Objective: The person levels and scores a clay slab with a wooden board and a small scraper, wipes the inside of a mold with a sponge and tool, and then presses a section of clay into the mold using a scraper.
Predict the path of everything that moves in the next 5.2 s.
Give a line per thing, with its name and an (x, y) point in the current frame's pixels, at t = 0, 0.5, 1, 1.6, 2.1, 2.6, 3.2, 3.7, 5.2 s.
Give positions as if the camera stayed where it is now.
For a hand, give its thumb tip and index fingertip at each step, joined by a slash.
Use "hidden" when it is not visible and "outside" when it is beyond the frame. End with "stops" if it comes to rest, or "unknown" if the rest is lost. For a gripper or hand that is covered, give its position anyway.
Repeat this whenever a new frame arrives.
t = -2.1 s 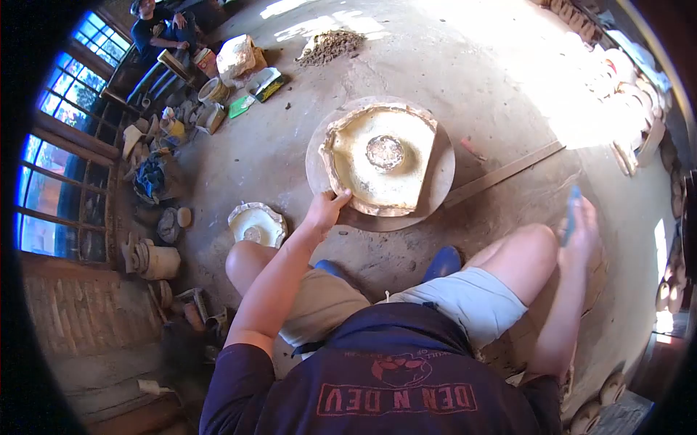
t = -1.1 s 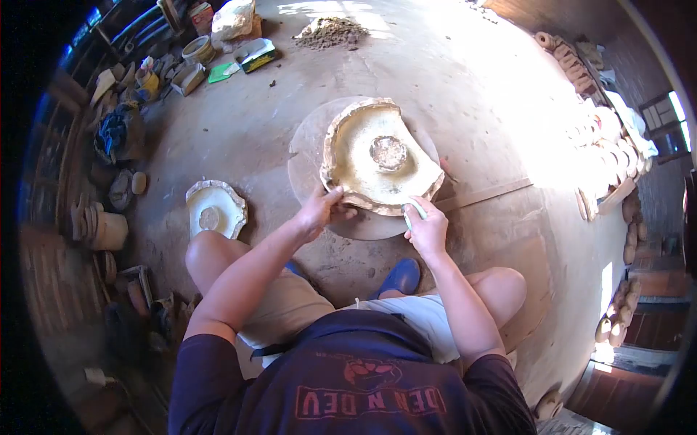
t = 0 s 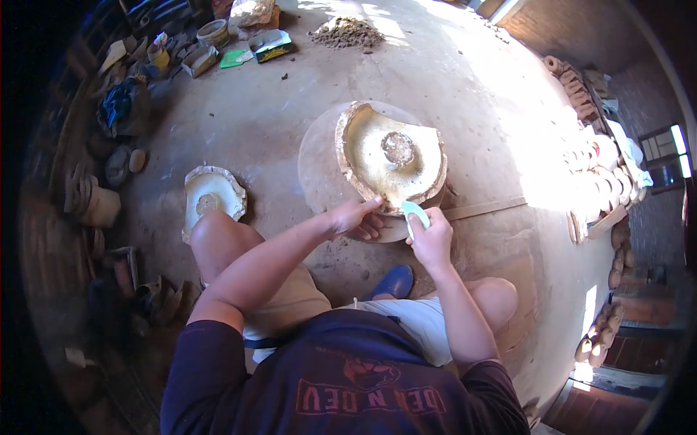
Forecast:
round plaster mold with central knob: (392, 158) (389, 157) (391, 153) (380, 156) (380, 156) (381, 153) (378, 148) (383, 148) (374, 155)
light blue scraper: (414, 215) (412, 214) (412, 215) (386, 197) (392, 202) (420, 207) (402, 196) (408, 201) (423, 197)
left hand: (380, 195)/(380, 216) (375, 186)/(373, 202) (375, 185)/(373, 199) (346, 162)/(343, 164) (349, 167)/(345, 167) (344, 159)/(341, 162) (344, 164)/(336, 163) (328, 154)/(329, 158) (372, 209)/(360, 206)
right hand: (413, 215)/(416, 221) (411, 212)/(411, 212) (413, 213)/(417, 218) (390, 201)/(387, 196) (392, 196)/(388, 192) (420, 195)/(415, 201) (397, 193)/(399, 200) (400, 194)/(400, 202) (414, 192)/(418, 202)

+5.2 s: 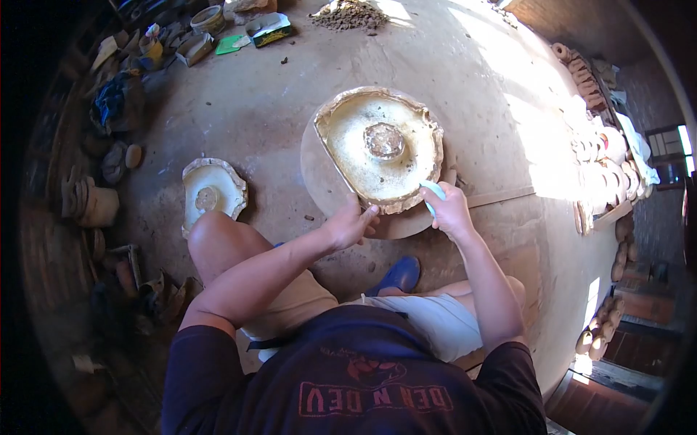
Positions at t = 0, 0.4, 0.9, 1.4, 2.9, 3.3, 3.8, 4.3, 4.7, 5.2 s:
round plaster mold with central knob: (380, 148) (378, 151) (385, 149) (386, 153) (397, 143) stops
light blue scraper: (431, 194) (414, 207) (426, 224) (438, 208) (461, 181) stops
left hand: (377, 206)/(365, 202) (391, 216)/(383, 208) (390, 214)/(387, 198) (339, 157)/(321, 143) (361, 158)/(359, 162) (361, 160)/(359, 165) (362, 162)/(360, 161) (363, 161)/(359, 161) (363, 161)/(360, 164) (362, 161)/(356, 154)
right hand: (422, 189)/(427, 198) (405, 203)/(407, 211) (425, 224)/(427, 231) (436, 207)/(438, 207) (459, 177)/(457, 177) stops

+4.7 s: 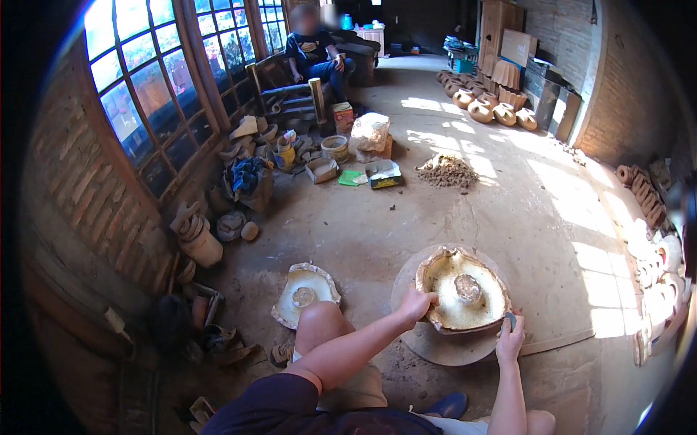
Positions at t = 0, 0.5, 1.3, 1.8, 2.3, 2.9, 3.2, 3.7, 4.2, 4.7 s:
round plaster mold with central knob: (463, 289) (464, 290) (463, 292) (465, 295) (465, 295) (463, 294) (463, 295) (458, 295) (460, 293) (478, 278)
light blue scraper: (510, 321) (510, 321) (500, 318) (500, 314) (489, 319) (464, 328) (429, 328) hidden hidden hidden
left hand: (437, 299)/(435, 302) (437, 300)/(434, 295) (434, 296)/(434, 284) (441, 300)/(440, 291) (444, 296)/(443, 292) (441, 299)/(439, 290) (439, 299)/(439, 296) (423, 294)/(425, 293) (429, 272)/(424, 271) (418, 272)/(424, 245)
right hand: (508, 318)/(509, 316) (508, 317)/(508, 317) (501, 318)/(501, 319) (502, 314)/(501, 315) (491, 319)/(490, 320) (469, 329)/(466, 332) (437, 334)/(435, 336) (475, 374)/(475, 370) (488, 312)/(494, 314) (504, 314)/(522, 302)

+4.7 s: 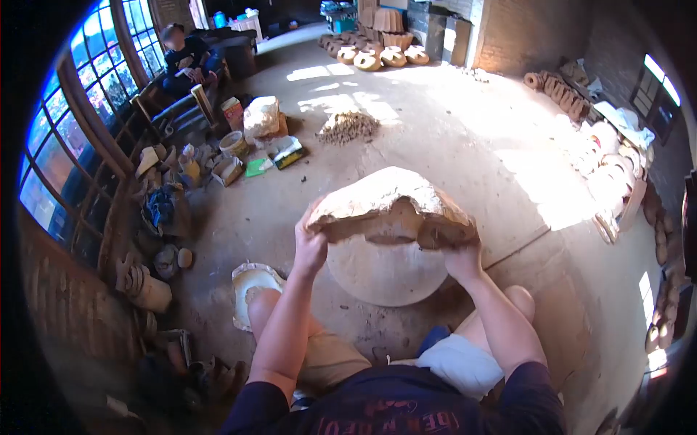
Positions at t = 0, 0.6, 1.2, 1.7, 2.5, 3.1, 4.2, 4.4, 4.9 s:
round plaster mold with central knob: (392, 209) (373, 234) (358, 233) (356, 231) (361, 236) (368, 239) (397, 229) stops
rectangular clay slab section: hidden (528, 365) (528, 365) (528, 365) (527, 365) (548, 351) (386, 258) (384, 261) (375, 259)
left hand: (330, 225)/(326, 197) (342, 232)/(341, 234) (336, 238)/(331, 240) (337, 243)/(328, 245) (344, 255)/(335, 260) (338, 247)/(337, 248) (332, 241)/(334, 242) (334, 246)/(331, 246) (329, 233)/(312, 233)
right hand: (435, 233)/(449, 216) (429, 244)/(431, 241) (489, 196)/(488, 205) (534, 366)/(545, 371) (541, 379)/(545, 385) (561, 356)/(567, 356) (422, 263)/(425, 251) (422, 273)/(425, 262) (412, 280)/(411, 271)

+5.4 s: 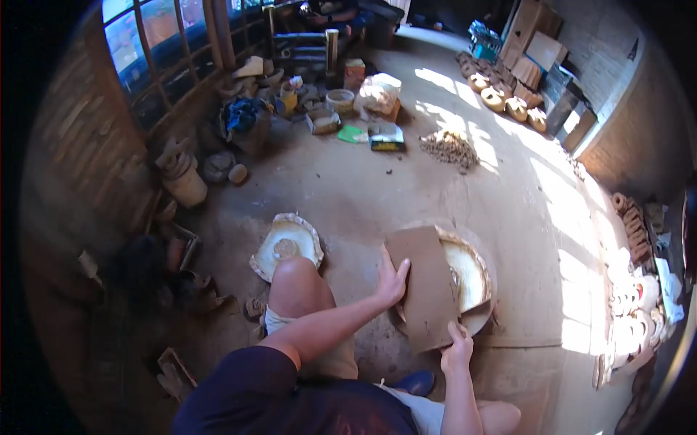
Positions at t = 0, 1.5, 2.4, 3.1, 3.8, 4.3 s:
rectangular clay slab section: (424, 287) (423, 281) (420, 276) (421, 281) (417, 281) (423, 270)
left hand: (406, 261)/(384, 245) (410, 251)/(385, 232) (410, 250)/(391, 231) (394, 251)/(395, 247) (393, 250)/(398, 245) (395, 241)/(403, 240)
right hand: (452, 325)/(451, 320) (454, 312)/(464, 311) (432, 272)/(447, 255) (448, 225)/(468, 204) (417, 235)/(428, 212) (408, 284)/(408, 241)

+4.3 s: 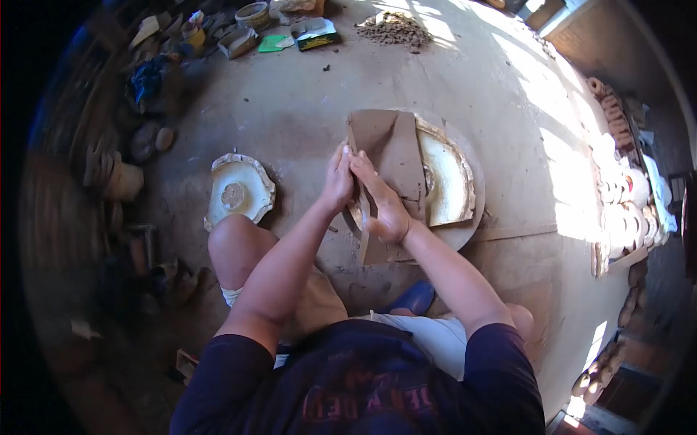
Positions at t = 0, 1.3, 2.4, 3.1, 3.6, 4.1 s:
rectangular clay slab section: (390, 179) (375, 192) (391, 192) (390, 175) stops
left hand: (345, 151)/(355, 146) (340, 179)/(358, 169) (344, 168)/(366, 161) (342, 129)/(352, 155) (350, 115)/(358, 133) (374, 178)/(342, 160)
right hand: (370, 220)/(358, 153) (390, 148)/(410, 97) (363, 180)/(377, 132) (379, 239)/(355, 174) (382, 260)/(354, 205) (480, 213)/(488, 189)

